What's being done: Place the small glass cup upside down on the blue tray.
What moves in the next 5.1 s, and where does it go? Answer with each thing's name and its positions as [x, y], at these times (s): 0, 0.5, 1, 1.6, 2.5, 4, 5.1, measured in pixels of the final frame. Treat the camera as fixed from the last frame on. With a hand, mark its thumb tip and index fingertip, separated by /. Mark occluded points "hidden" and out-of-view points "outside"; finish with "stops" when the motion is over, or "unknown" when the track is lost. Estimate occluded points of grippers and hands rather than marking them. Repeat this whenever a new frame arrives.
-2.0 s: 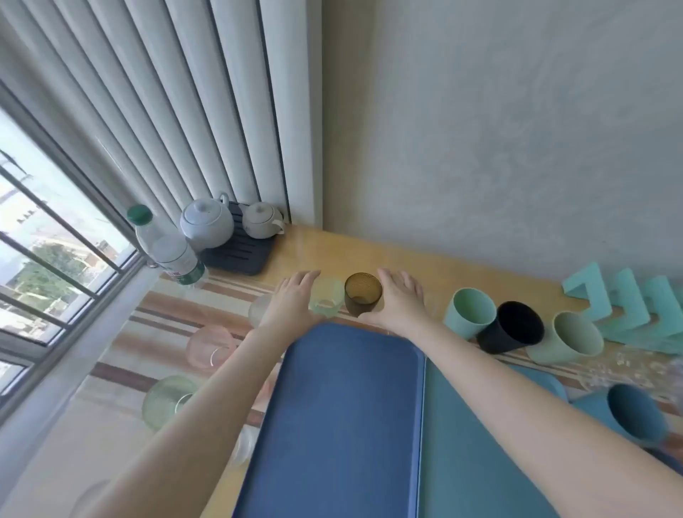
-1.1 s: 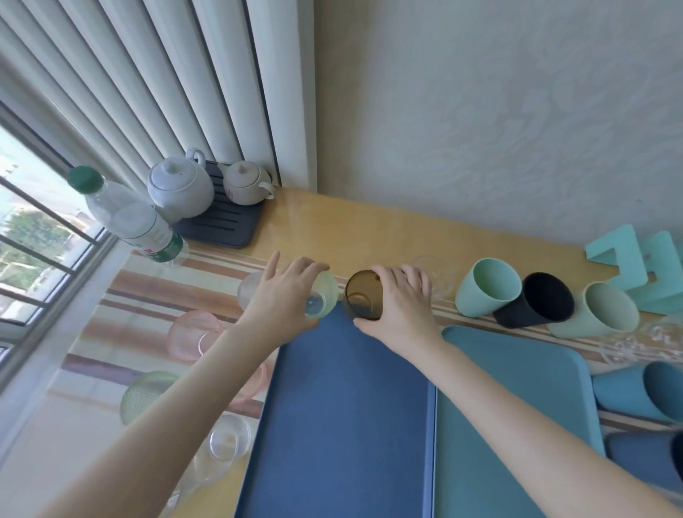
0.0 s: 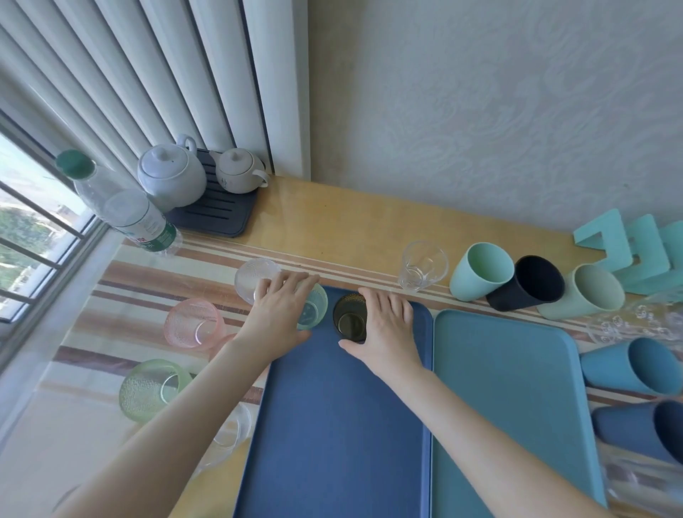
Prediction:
frosted textured glass cup: [254, 279] [254, 279] [255, 263] [254, 333] [289, 371] stops
pink glass cup: [245, 364] [245, 364] [234, 362] [326, 378] [346, 385] stops
pink textured glass cup: [194, 325] [194, 325] [194, 325] [194, 325] [194, 325] [222, 384] [292, 444]
blue glass cup: hidden outside outside outside outside outside [337, 458]
left hand: [313, 327]/[318, 271] [248, 306]/[266, 244] [256, 286]/[265, 228] [266, 355]/[263, 279] [300, 418]/[278, 338] [238, 412]/[237, 330] [277, 495]/[287, 417]
right hand: [338, 339]/[361, 289] [402, 281]/[412, 241] [251, 385]/[246, 324] [308, 401]/[333, 338] [318, 412]/[366, 344] outside/[231, 508] [319, 488]/[351, 423]

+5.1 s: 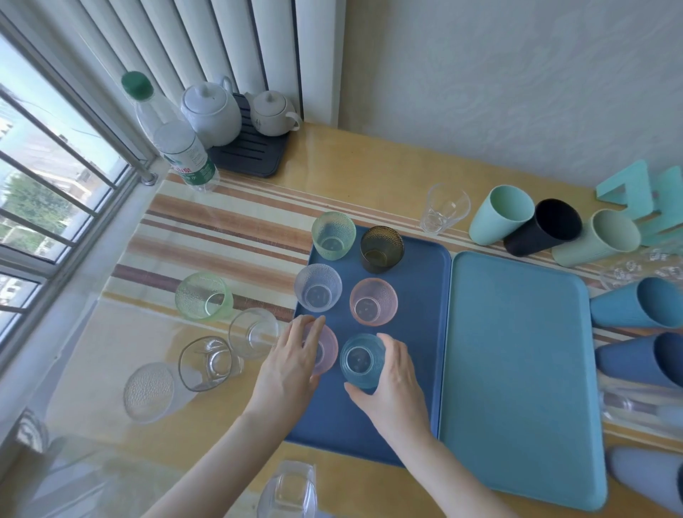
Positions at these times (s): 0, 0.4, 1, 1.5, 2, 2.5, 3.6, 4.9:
pink textured glass cup: [323, 348] [322, 347] [323, 348] [310, 350] stops
green textured glass cup: [204, 297] [204, 297] [204, 297] [204, 297] [204, 297] [197, 282] [132, 282] [302, 412]
clear textured glass cup: [154, 392] [154, 392] [154, 392] [154, 392] [154, 392] [154, 392] [154, 392] [355, 420]
left hand: [309, 389]/[318, 326] [299, 394]/[315, 325] [297, 398]/[313, 328] [328, 400]/[319, 321] [229, 308]/[210, 266] [215, 301]/[202, 253] [163, 300]/[146, 237] [307, 446]/[301, 381]
right hand: [345, 384]/[375, 335] [344, 381]/[376, 332] [343, 378]/[376, 331] [348, 394]/[391, 331] [321, 447]/[316, 399] [328, 445]/[317, 406] [154, 395]/[122, 357] [323, 453]/[366, 393]

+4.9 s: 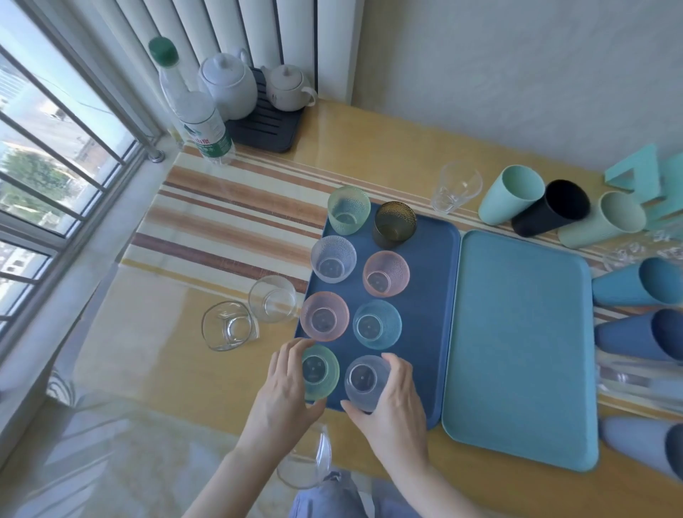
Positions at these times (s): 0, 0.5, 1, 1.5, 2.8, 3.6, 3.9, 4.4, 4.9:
round clear glass: [273, 298] [273, 298] [273, 298] [273, 298] [295, 249] [461, 294] [455, 297] [451, 284] [439, 282]
square clear glass: [306, 459] [306, 459] [306, 459] [306, 459] [376, 433] [450, 226] [442, 229] stops
left hand: [322, 403]/[318, 344] [323, 398]/[314, 342] [317, 402]/[314, 344] [288, 358]/[268, 315] [305, 287]/[298, 209] [435, 302]/[459, 266] [428, 304]/[446, 271] [437, 301]/[446, 249] [420, 257]/[412, 226]
right hand: [337, 410]/[377, 358] [344, 409]/[376, 363] [346, 409]/[377, 365] [350, 417]/[381, 352] [363, 484]/[362, 398] [443, 247]/[455, 202] [442, 252]/[445, 207] [441, 255]/[443, 208] [474, 197]/[485, 159]

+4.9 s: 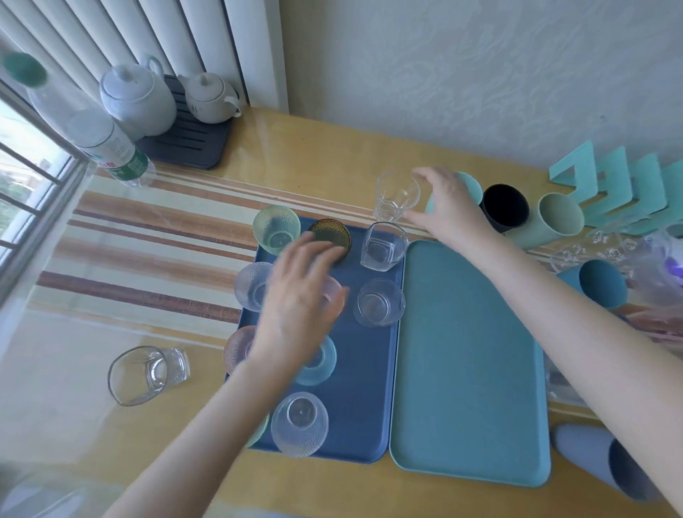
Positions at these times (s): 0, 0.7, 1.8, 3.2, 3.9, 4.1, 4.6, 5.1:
thick-bottomed clear glass: [146, 374] [160, 365] [372, 458] [378, 438] [365, 437] stops
flared clear glass: [396, 195] [390, 193] [423, 349] [378, 363] stops
left hand: [343, 286]/[334, 251] [185, 375]/[145, 330] [389, 506]/[387, 415] [355, 463]/[368, 406] [329, 364]/[341, 348] [311, 368]/[319, 354] [271, 344]/[281, 325] [293, 352]/[299, 338]
right hand: [405, 211]/[414, 170] [376, 212]/[407, 174] [405, 386]/[428, 310] [357, 379]/[389, 336] [385, 438]/[371, 429] [390, 431]/[377, 409] [395, 363]/[400, 343] [388, 367]/[388, 354]

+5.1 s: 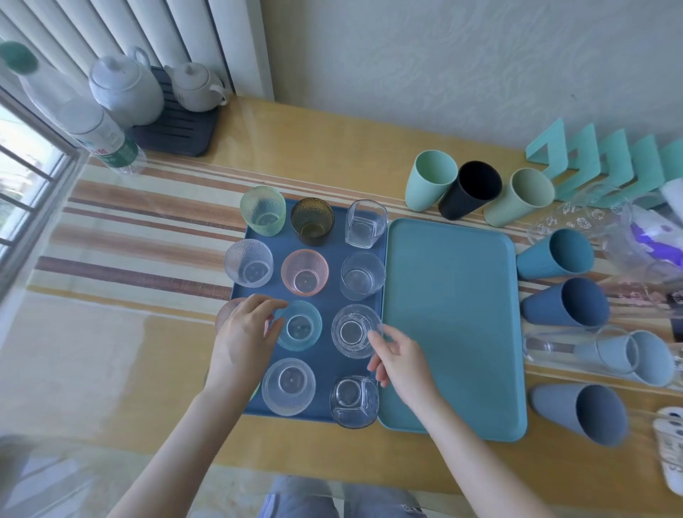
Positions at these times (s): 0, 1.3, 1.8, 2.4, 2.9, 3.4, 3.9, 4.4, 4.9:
left hand: [280, 320]/[285, 307] [243, 276]/[240, 257] [233, 256]/[231, 249] [239, 222]/[227, 199] [282, 223]/[274, 181] [232, 236]/[217, 212] [230, 257]/[236, 268] [229, 255]/[237, 265] [225, 272]/[221, 276]
right hand: [370, 333]/[372, 323] [376, 267]/[377, 257] [380, 266]/[372, 266] [359, 214]/[371, 193] [309, 239]/[304, 185] [299, 266]/[299, 228] [309, 287]/[308, 273] [309, 298]/[298, 249] [304, 298]/[301, 269]

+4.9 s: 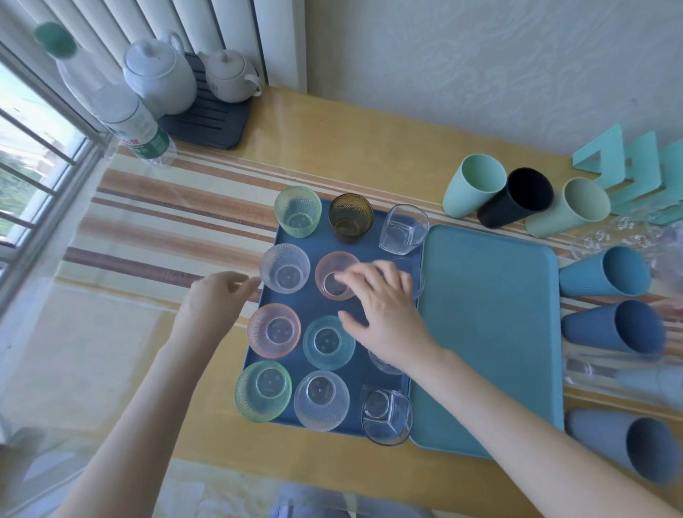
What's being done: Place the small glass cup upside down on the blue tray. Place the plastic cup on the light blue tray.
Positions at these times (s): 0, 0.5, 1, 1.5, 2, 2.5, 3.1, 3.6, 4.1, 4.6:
mint green plastic cup: [474, 185] [474, 185] [474, 185] [474, 185] [474, 185] [490, 177] [466, 234] [472, 235] [468, 222] [468, 222]
black plastic cup: [516, 197] [516, 197] [516, 197] [516, 197] [516, 197] [528, 195] [520, 241] [524, 243] [551, 248] [551, 248]
left hand: [259, 276]/[252, 279] [261, 334]/[257, 331] [254, 405]/[248, 372] [261, 374]/[222, 342] [482, 206]/[489, 133] [490, 199]/[493, 148] [464, 257]/[467, 206] [473, 263]/[470, 194] [571, 215]/[578, 168] [577, 226]/[589, 174]
right hand: [342, 309]/[340, 277] [354, 328]/[358, 327] [343, 385]/[352, 374] [373, 375]/[380, 350] [504, 214]/[558, 150] [523, 211]/[551, 167] [507, 261]/[534, 214] [500, 266]/[537, 211] [618, 263]/[675, 254] [599, 273]/[653, 276]

